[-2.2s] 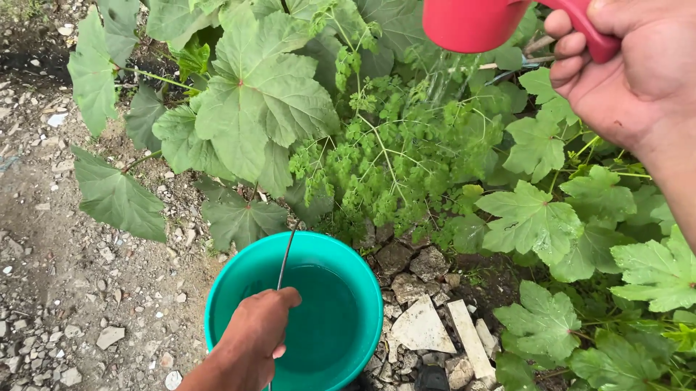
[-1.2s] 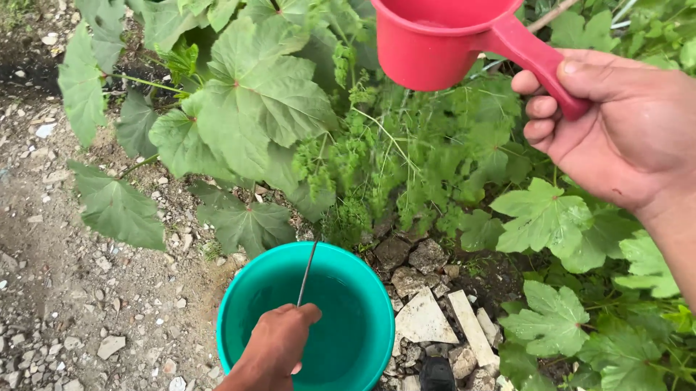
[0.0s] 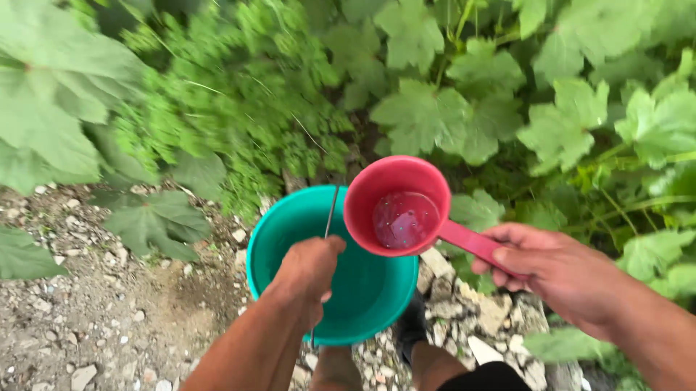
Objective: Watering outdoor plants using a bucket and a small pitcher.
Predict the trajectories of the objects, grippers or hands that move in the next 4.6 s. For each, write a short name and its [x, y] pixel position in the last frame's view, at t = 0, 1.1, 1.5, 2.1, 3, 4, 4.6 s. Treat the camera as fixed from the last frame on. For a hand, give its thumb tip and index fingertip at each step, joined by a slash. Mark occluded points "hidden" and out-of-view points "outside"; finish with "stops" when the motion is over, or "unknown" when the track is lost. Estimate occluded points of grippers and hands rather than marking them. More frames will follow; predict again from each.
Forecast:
teal plastic bucket: [332, 266] [388, 252] [383, 260] [359, 280] [368, 288] [344, 299] [325, 341]
small red plastic pitcher: [398, 207] [413, 249] [415, 270] [386, 281] [392, 277] [379, 287] [364, 303]
left hand: [341, 241]/[339, 249] [383, 245]/[385, 264] [352, 253]/[353, 264] [323, 280]/[322, 290] [307, 292]/[304, 295] [348, 284]/[356, 305] [321, 305]/[331, 332]
right hand: [492, 246]/[478, 247] [454, 272]/[449, 273] [451, 279]/[456, 285] [422, 292]/[430, 287] [436, 274]/[446, 282] [409, 296]/[418, 292] [413, 314]/[415, 311]

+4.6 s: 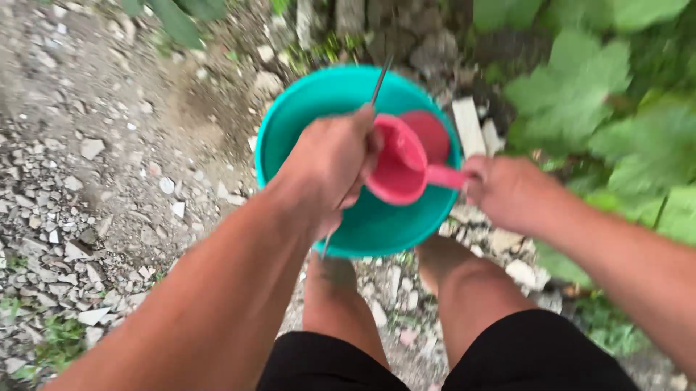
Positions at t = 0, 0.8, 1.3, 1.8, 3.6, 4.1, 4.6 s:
teal plastic bucket: [359, 161] outside outside hidden hidden hidden hidden
small red plastic pitcher: [407, 155] [114, 174] outside outside outside hidden hidden
left hand: [368, 112]/[372, 151] outside unknown
right hand: [465, 185]/[466, 186] [226, 205]/[241, 191] outside/[0, 82] outside unknown

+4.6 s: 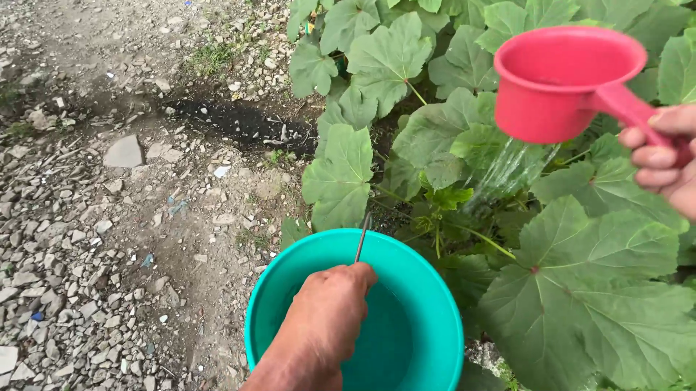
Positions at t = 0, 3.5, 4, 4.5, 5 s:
teal plastic bucket: [355, 324] [275, 192] [270, 193] [250, 204] [237, 209]
small red plastic pitcher: hidden [549, 90] [391, 150] hidden hidden
left hand: [366, 267]/[358, 289] [276, 140]/[255, 145] [283, 145]/[257, 151] [282, 165]/[289, 193] [273, 186]/[282, 189]

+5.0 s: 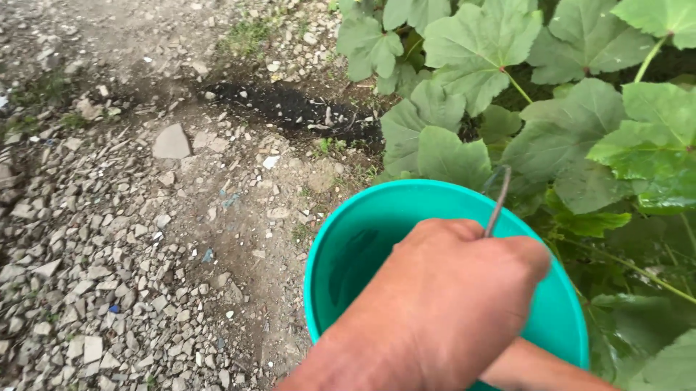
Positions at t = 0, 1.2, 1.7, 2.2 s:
teal plastic bucket: [446, 306] [466, 300] [475, 318] [486, 323]
left hand: [514, 289]/[508, 281] [466, 236]/[450, 265] [475, 259]/[467, 283] [490, 273]/[483, 295]

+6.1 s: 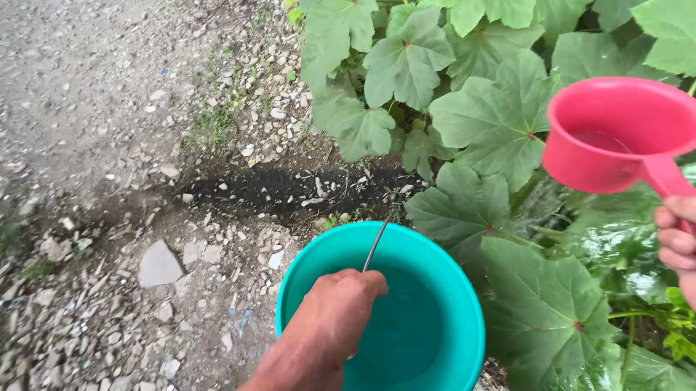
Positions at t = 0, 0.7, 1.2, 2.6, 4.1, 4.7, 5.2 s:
teal plastic bucket: [381, 317] [372, 292] [375, 295] outside hidden hidden hidden
small red plastic pitcher: [614, 134] [546, 122] [410, 313] outside outside hidden outside
left hand: [381, 281]/[379, 301] [381, 265]/[380, 278] [392, 273]/[393, 289] outside unknown
right hand: [673, 203]/[678, 213] [615, 193]/[615, 200] [487, 331]/[483, 328] outside outside unknown

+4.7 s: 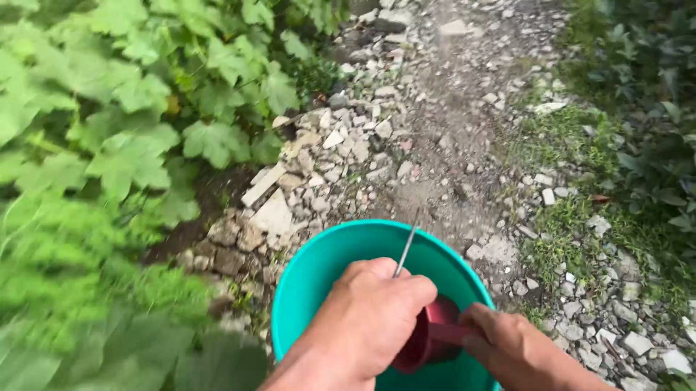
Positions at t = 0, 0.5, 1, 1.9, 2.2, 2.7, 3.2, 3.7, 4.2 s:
teal plastic bucket: [388, 324] [386, 159] [428, 20] outside outside outside outside outside outside
small red plastic pitcher: [428, 333] [394, 242] stops
left hand: [424, 284]/[419, 307] [414, 82]/[407, 89] outside outside outside outside outside outside outside
right hand: [464, 340]/[460, 324] [452, 165]/[470, 165] [476, 67]/[472, 80] outside outside outside outside outside outside

